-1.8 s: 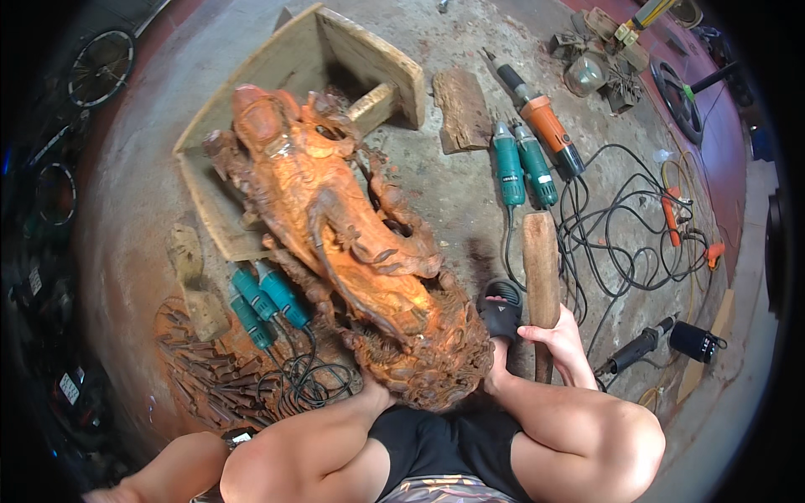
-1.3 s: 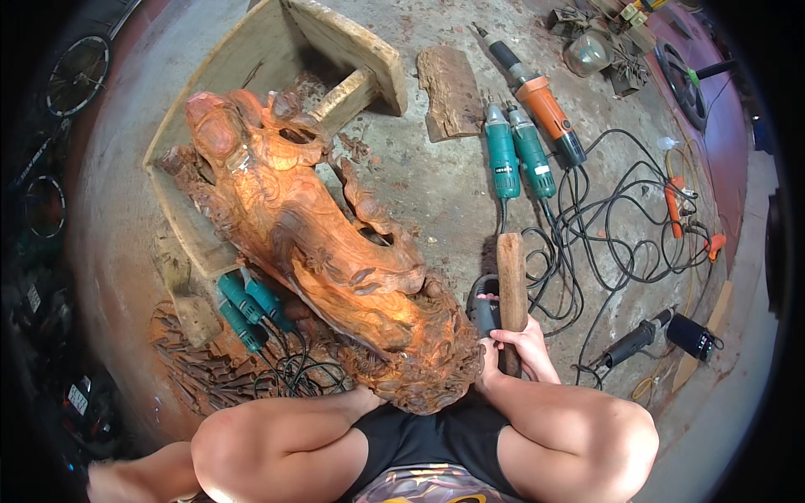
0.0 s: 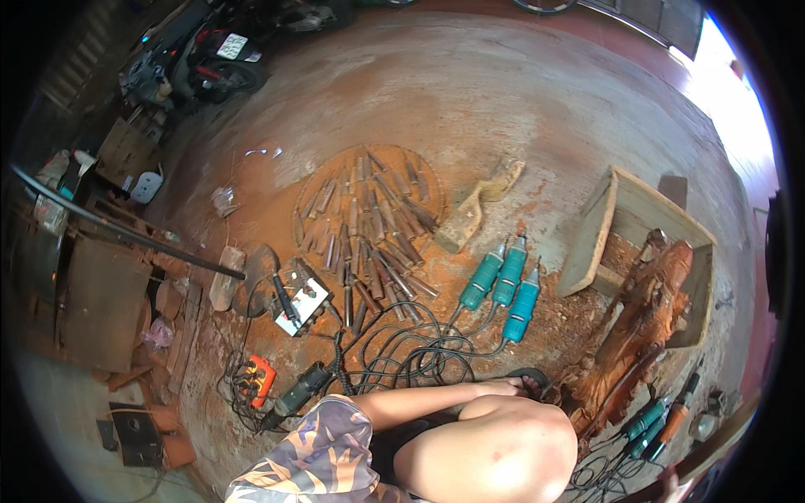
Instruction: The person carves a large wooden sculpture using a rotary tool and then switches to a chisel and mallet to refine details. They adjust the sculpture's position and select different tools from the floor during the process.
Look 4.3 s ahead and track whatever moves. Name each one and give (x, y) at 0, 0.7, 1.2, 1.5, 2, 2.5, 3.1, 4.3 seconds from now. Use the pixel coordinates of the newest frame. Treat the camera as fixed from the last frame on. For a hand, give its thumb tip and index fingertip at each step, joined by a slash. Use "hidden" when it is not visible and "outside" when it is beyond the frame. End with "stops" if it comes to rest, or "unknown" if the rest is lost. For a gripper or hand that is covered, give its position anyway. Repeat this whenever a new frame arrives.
wooden club mallet: (704, 455) (688, 461) (682, 484) (680, 478) (681, 475) (690, 465) (685, 469) (680, 467)
left hand: (518, 402)/(527, 398) (524, 400)/(526, 396) (378, 302)/(367, 304) (366, 292)/(357, 283) (368, 297)/(363, 286) (372, 304)/(368, 292) (372, 304)/(367, 291) (402, 323)/(407, 321)
right hand: (665, 469)/(686, 454) (651, 478)/(664, 468) (649, 493)/(654, 490) (647, 489)/(654, 484) (645, 492)/(672, 473) (649, 483)/(667, 468) (646, 483)/(666, 468) (650, 484)/(659, 475)

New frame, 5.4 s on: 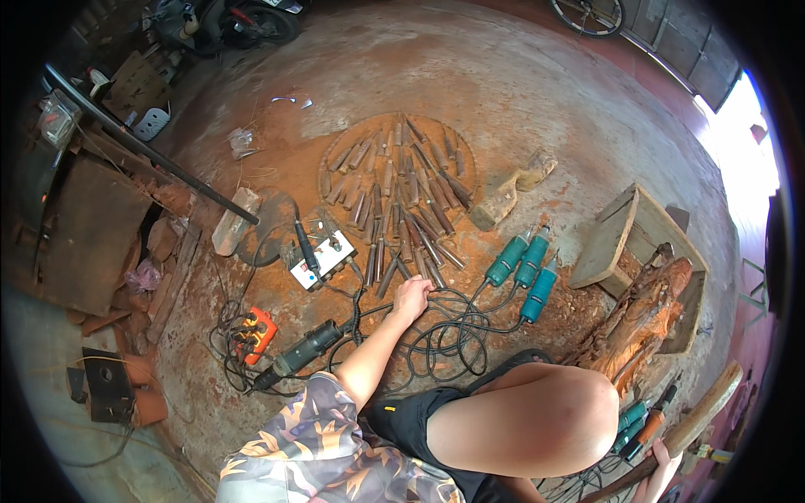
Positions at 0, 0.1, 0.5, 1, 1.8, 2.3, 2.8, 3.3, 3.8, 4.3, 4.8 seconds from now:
wooden club mallet: (686, 430) (686, 430) (687, 431) (680, 438) (678, 450) (661, 461) (658, 455) (673, 445) (644, 488) (653, 470) (656, 466)
narrow chisel with dark handle: hidden hidden hidden hidden hidden (382, 172) (383, 179) (393, 76) (653, 395) (648, 394) (646, 393)
left hand: (425, 290)/(430, 289) (426, 290)/(430, 288) (425, 290)/(430, 289) (425, 290)/(430, 289) (403, 189)/(402, 183) (391, 162)/(376, 167) (388, 168)/(384, 173) (413, 64)/(405, 63) (664, 423)/(670, 414) (654, 413)/(670, 410) (654, 423)/(662, 408)
right hand: (649, 448)/(668, 426) (649, 448)/(667, 427) (653, 442)/(665, 426) (651, 452)/(669, 431) (648, 461)/(662, 451) (639, 466)/(653, 465) (637, 459)/(652, 457) (647, 454)/(667, 449) (618, 472)/(634, 473) (617, 467)/(631, 467) (620, 465)/(632, 466)

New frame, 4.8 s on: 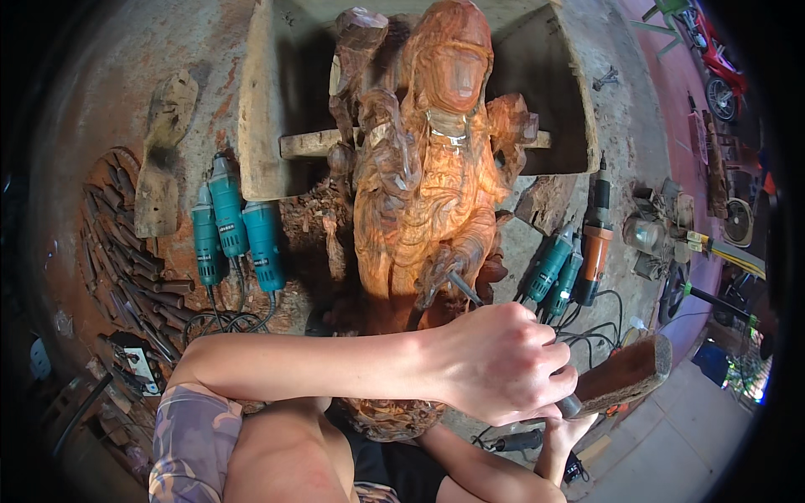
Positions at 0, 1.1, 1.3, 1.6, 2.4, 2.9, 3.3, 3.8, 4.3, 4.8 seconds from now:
wooden club mallet: (616, 380) (624, 409) (626, 409) (659, 402) (693, 410) (675, 411) (676, 415) (686, 411) (720, 432) (726, 392)
narrow chisel with dark handle: (513, 342) (524, 341) (529, 340) (541, 340) (542, 353) (537, 347) (536, 344) (541, 337) (529, 326) (540, 351)
left hand: (546, 409)/(563, 368) (568, 421)/(567, 375) (577, 421)/(573, 371) (598, 427)/(595, 367) (581, 429)/(580, 393) (586, 427)/(574, 382) (584, 436)/(575, 386) (609, 436)/(608, 375) (605, 440)/(630, 360) (588, 450)/(614, 408)
right hand: (547, 399)/(575, 384) (561, 400)/(595, 379) (571, 399)/(609, 381) (620, 401)/(661, 392) (625, 415)/(656, 400) (605, 400)/(645, 386) (613, 395)/(654, 385) (642, 408)/(676, 395) (670, 418)/(691, 413) (663, 418)/(696, 407)

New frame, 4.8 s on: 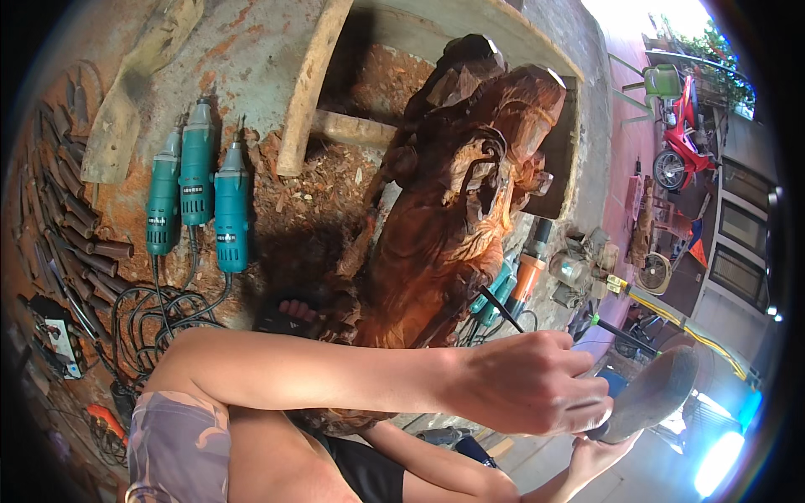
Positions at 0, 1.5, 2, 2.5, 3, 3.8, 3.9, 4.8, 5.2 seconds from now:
wooden club mallet: (648, 396) (676, 374) (617, 352) (632, 347) (606, 369) (570, 395) (566, 399) (579, 392) (571, 379)
narrow chisel with dark handle: (541, 355) (579, 300) (578, 326) (570, 343) (296, 256) hidden hidden hidden hidden
flat chisel with brown handle: hidden hidden hidden hidden (68, 438) (101, 306) (104, 309) (446, 186) (405, 185)
left hand: (579, 419)/(597, 389) (566, 336)/(579, 311) (562, 346)/(583, 314) (577, 380)/(575, 343) (374, 285)/(350, 249) (110, 331)/(112, 319) (109, 333)/(111, 321) (632, 270)/(576, 269) (612, 286)/(570, 267)
right hand: (596, 413)/(623, 405) (608, 407)/(640, 397) (611, 396)/(659, 378) (608, 397)/(661, 372) unknown

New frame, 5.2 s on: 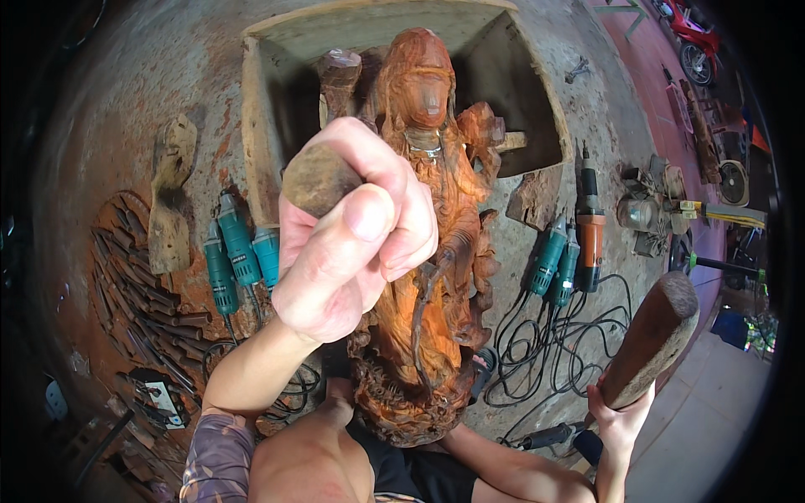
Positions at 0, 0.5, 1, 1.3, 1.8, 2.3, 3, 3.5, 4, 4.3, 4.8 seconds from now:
wooden club mallet: (646, 342) (638, 342) (650, 186) (629, 300) (702, 353) (578, 354) (572, 381) (522, 483) (523, 462) (521, 486) (541, 463)
flat chisel with brown handle: (342, 199) (377, 177) (401, 254) (468, 308) (548, 374) (489, 359) (425, 360) (411, 343) (421, 333) (434, 339) (453, 340)
left hand: (357, 201)/(383, 204) (425, 185)/(420, 212) (458, 293)/(471, 274) (432, 310)/(447, 270) (550, 407)/(586, 394) (509, 388)/(525, 366) (477, 436)/(431, 422) (464, 409)/(417, 406) (468, 399)/(439, 403) (486, 393)/(451, 398) (505, 396)/(474, 394)

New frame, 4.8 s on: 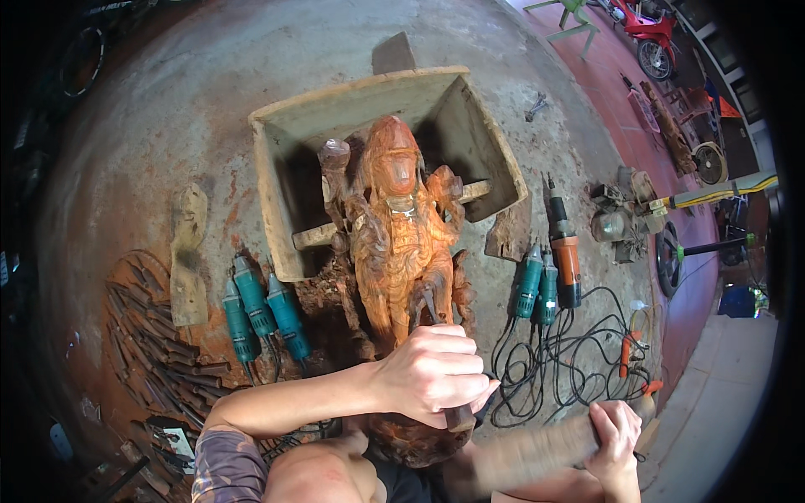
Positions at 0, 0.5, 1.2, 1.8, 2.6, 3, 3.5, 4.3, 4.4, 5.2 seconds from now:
wooden club mallet: (541, 450) (632, 359) (664, 373) (678, 334) (702, 236) (681, 205) (667, 241) (667, 357) (671, 370) (688, 424)
flat chisel with brown handle: (445, 358) (495, 361) (501, 329) (503, 311) (504, 259) (476, 241) (489, 280) (477, 355) (472, 359) (492, 338)
left hand: (488, 386)/(461, 386) (544, 401)/(552, 386) (544, 348)/(552, 323) (558, 339)/(552, 298) (533, 277)/(525, 276) (508, 265)/(522, 252) (532, 278)/(525, 255) (510, 410)/(501, 396) (497, 420)/(497, 398) (530, 397)/(536, 360)
right hand: (577, 434)/(595, 411) (592, 399)/(629, 360) (612, 355)/(643, 335) (636, 351)/(661, 325) (683, 303)/(703, 248) (685, 282)/(704, 227) (643, 322)/(673, 268) (619, 394)/(651, 365) (618, 397)/(647, 371) (648, 383)/(673, 357)

